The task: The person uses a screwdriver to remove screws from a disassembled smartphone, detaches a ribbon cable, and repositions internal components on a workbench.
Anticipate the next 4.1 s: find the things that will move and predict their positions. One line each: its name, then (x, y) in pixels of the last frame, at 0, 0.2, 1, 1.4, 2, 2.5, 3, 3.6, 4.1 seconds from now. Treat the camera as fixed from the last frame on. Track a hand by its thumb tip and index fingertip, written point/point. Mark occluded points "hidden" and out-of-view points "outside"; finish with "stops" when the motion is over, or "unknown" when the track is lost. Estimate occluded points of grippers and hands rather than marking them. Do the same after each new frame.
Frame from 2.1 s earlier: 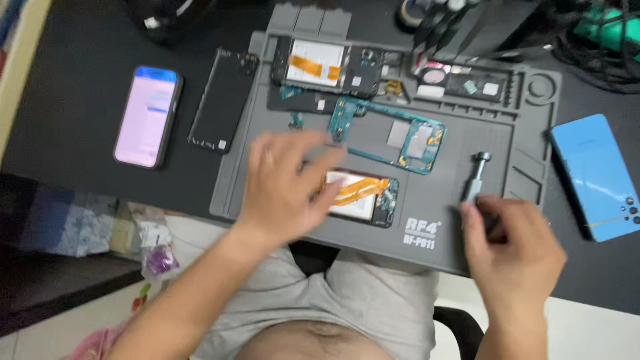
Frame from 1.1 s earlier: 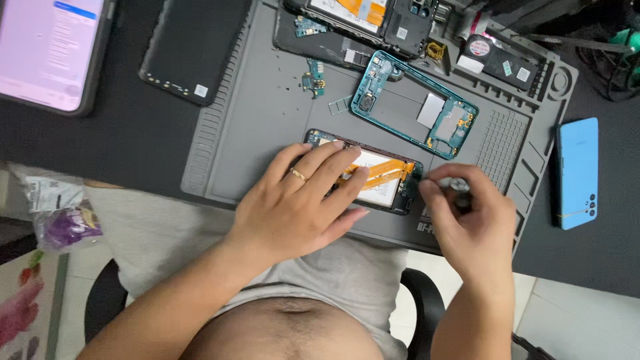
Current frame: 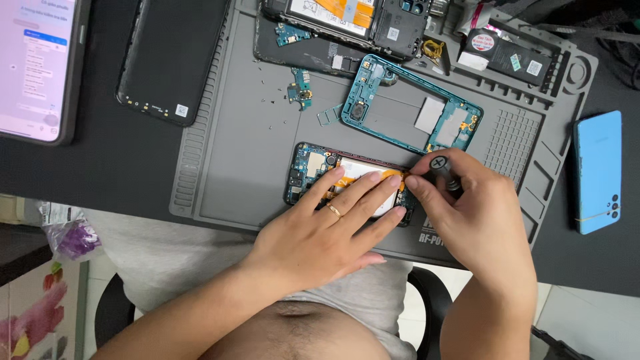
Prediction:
gray precision screwdriver: (446, 175) (446, 175) (461, 193) (450, 186) (433, 217) (469, 217) (477, 205) (448, 187) (455, 194)
left hand: (382, 256)/(398, 208) (380, 256)/(399, 209) (385, 255)/(402, 209) (385, 252)/(400, 206) (387, 249)/(398, 207) (387, 253)/(404, 209) (392, 255)/(389, 225) (379, 242)/(377, 238) (375, 239)/(371, 237)
right hand: (413, 179)/(414, 177) (414, 181)/(419, 183) (428, 184)/(428, 179) (423, 183)/(417, 180) (449, 216)/(416, 174) (457, 198)/(443, 183) (445, 182)/(440, 181) (421, 181)/(420, 179) (429, 186)/(420, 180)

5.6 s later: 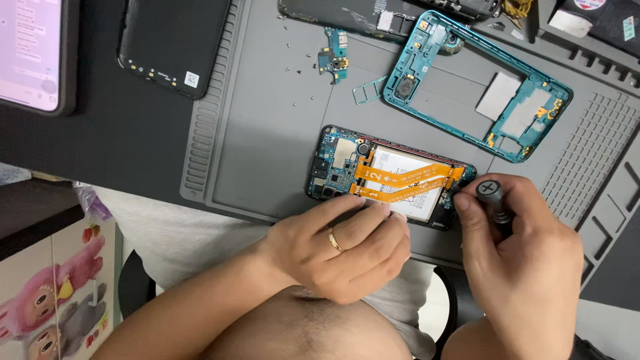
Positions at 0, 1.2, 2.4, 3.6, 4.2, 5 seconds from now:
gray precision screwdriver: (495, 202) (494, 251) (493, 227) (623, 201) outside outside
left hand: (406, 246)/(402, 236) (407, 239)/(410, 225) (355, 189)/(347, 151) (432, 200)/(438, 166) (611, 106)/(584, 128) (612, 106)/(606, 119)
right hand: (468, 199)/(475, 197) (471, 193)/(460, 178) (529, 214)/(474, 179) (552, 170)/(564, 123) (578, 124)/(585, 112) (571, 121)/(596, 111)

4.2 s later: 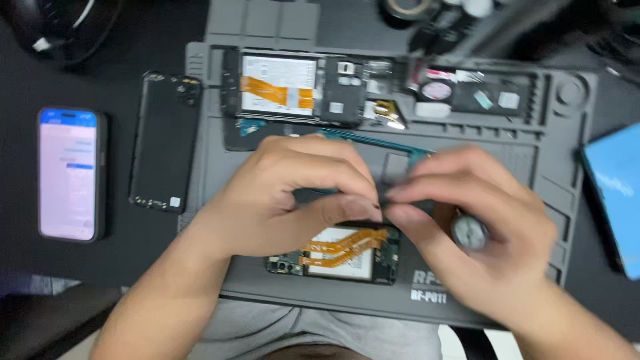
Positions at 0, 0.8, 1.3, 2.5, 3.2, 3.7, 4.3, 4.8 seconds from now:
gray precision screwdriver: (468, 230) (493, 226) (510, 231) (465, 190) (533, 132) (490, 161) (494, 117) (492, 122)
open phone with two orange ribbon cables: (333, 250) (333, 250) (333, 250) (333, 250) (333, 250) (333, 250) (346, 258) (323, 278)
left hand: (372, 203)/(376, 214) (377, 201)/(386, 206) (330, 117)/(326, 123) (375, 184)/(365, 178) (301, 122)/(326, 136) (359, 261)/(359, 228) (364, 285)/(371, 262) (287, 263)/(272, 227)
right hand: (393, 205)/(396, 196) (412, 196)/(424, 187) (451, 176)/(452, 163) (421, 166)/(422, 184) (494, 103)/(479, 104) (452, 132)/(443, 137) (460, 106)/(453, 105) (456, 109)/(447, 110)

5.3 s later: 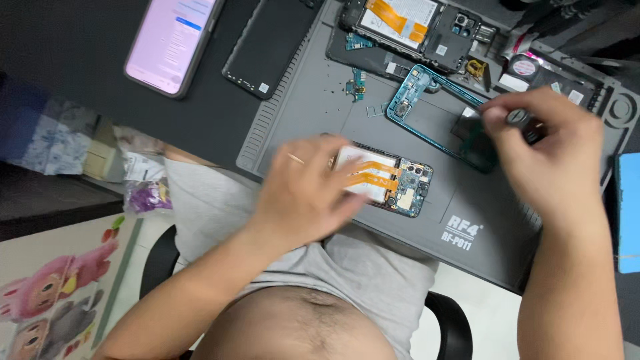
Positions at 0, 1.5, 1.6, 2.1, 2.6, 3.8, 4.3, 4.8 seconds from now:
gray precision screwdriver: (526, 124) (434, 178) (434, 178) (435, 177) (486, 156) (477, 168) (459, 193) (411, 238)
left hand: (368, 191)/(359, 161) (397, 228)/(404, 184) (397, 226)/(401, 186) (396, 230)/(405, 187) (398, 233)/(404, 174) (398, 225)/(398, 175) (397, 228)/(390, 167) (391, 216)/(388, 167)
right hand: (494, 112)/(486, 111) (407, 181)/(410, 174) (407, 182)/(410, 174) (409, 183)/(411, 179) (454, 154)/(452, 145) (444, 162)/(442, 151) (450, 191)/(431, 164) (439, 225)/(399, 182)

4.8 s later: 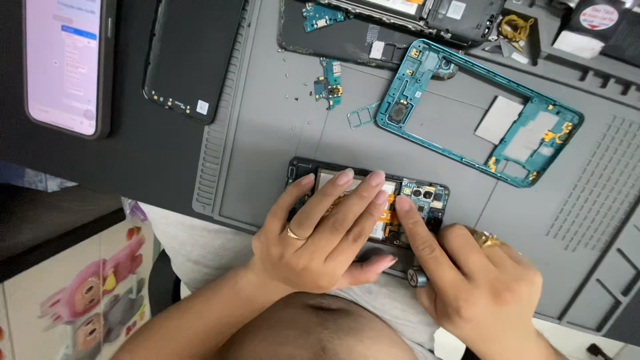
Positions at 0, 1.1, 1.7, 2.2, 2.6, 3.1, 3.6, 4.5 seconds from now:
gray precision screwdriver: (424, 276) (452, 231) (430, 233) (452, 236) (455, 230) (454, 234) (453, 235) (414, 275)
small teal circuit board: (329, 83) (329, 83) (329, 83) (329, 83) (329, 83) (315, 80) (342, 80) (341, 75)
left hand: (394, 264)/(387, 191) (400, 261)/(414, 216) (402, 262)/(410, 211) (293, 186)/(267, 143) (355, 101)/(316, 94) (294, 55)/(278, 66) (337, 54)/(312, 63) (394, 277)/(412, 208)
right hand: (462, 254)/(406, 200) (460, 241)/(448, 193) (444, 236)/(440, 204) (462, 222)/(452, 198) (467, 217)/(457, 187) (469, 218)/(456, 188) (465, 215)/(454, 187) (426, 242)/(403, 217)

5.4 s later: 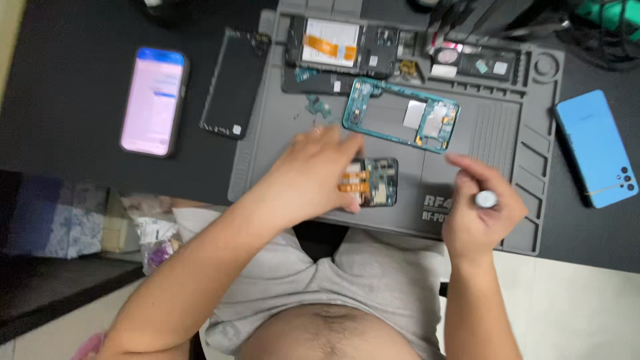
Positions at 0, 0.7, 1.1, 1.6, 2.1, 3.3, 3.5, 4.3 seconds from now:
gray precision screwdriver: (484, 199) (477, 196) (479, 170) (484, 176) hidden hidden hidden (501, 172)
open phone with two orange ribbon cables: (345, 181) (335, 170) (328, 183) (328, 190) (332, 193) (333, 193) (336, 194) outside
open black phone with one wide orange ribbon cable: (342, 47) (342, 47) (342, 47) (342, 47) (342, 47) (489, 131) (472, 173) (368, 196)
left hand: (356, 212)/(354, 159) (340, 169)/(309, 158) (306, 182)/(270, 186) (316, 197)/(298, 172) (342, 218)/(348, 165) (341, 215)/(354, 174) (344, 221)/(364, 165) outside
right hand: (470, 173)/(453, 161) (455, 168)/(439, 159) (461, 166)/(463, 139) (486, 172)/(488, 161) (415, 83)/(419, 62) (505, 143)/(531, 111) (497, 180)/(514, 154) (382, 184)/(373, 174)

